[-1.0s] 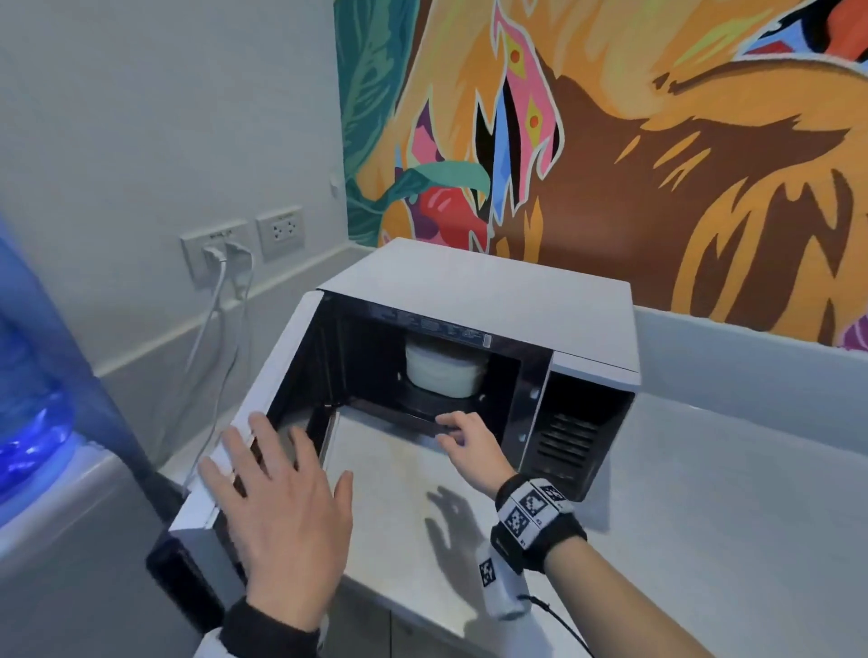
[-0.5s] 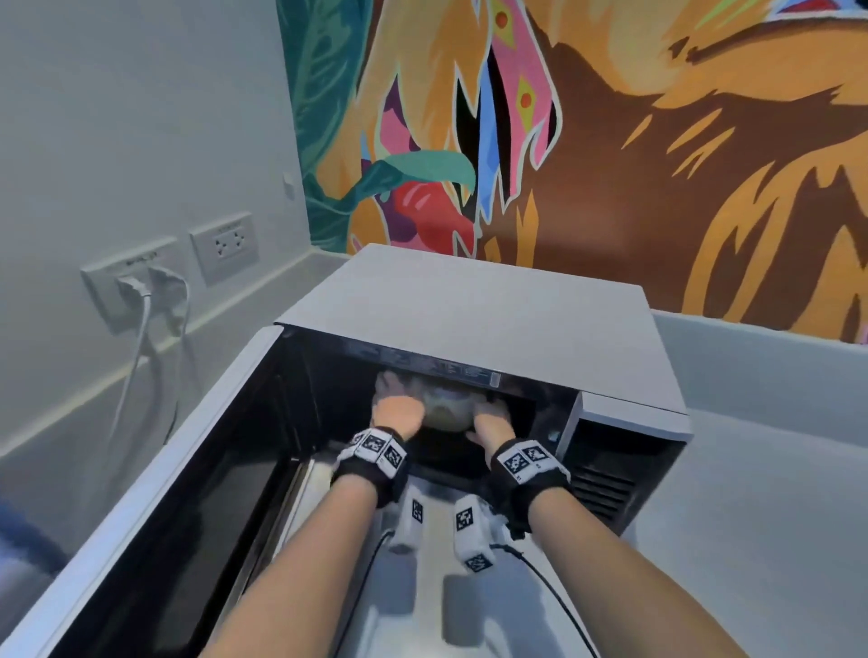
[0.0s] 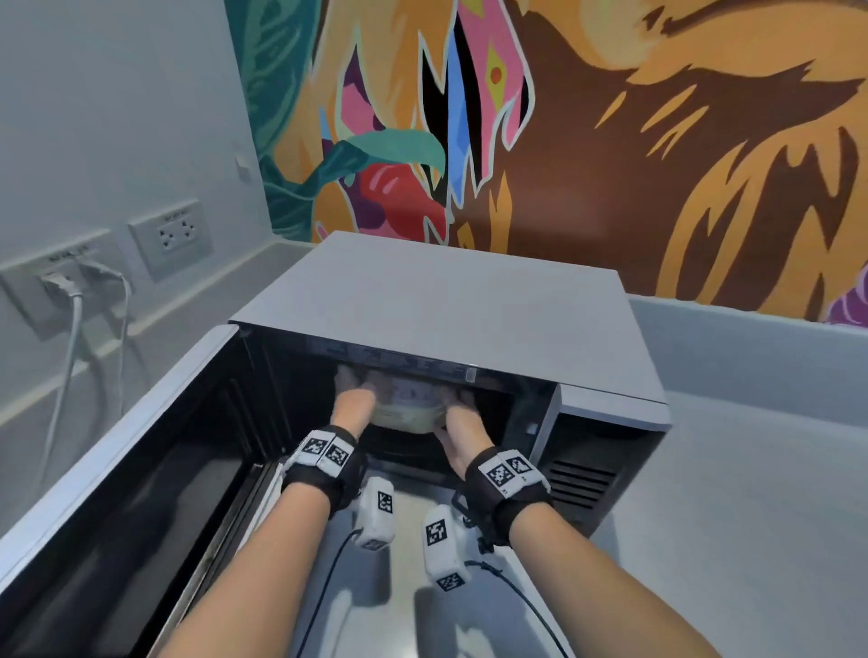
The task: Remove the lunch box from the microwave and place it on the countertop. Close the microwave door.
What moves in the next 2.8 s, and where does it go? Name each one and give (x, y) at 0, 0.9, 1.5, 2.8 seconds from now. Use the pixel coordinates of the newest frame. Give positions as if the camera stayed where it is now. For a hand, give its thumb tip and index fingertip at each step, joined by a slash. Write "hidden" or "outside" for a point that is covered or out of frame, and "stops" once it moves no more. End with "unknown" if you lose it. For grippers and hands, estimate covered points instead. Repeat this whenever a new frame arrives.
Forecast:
translucent lidded lunch box: (407, 404) outside outside outside
black microwave door with white trim: (133, 505) (133, 505) (118, 507) (383, 411)
left hand: (376, 382)/(374, 390) outside/(637, 621) outside/(133, 585) (540, 501)/(518, 479)
right hand: (443, 410)/(436, 411) outside outside/(840, 657) (554, 425)/(534, 403)

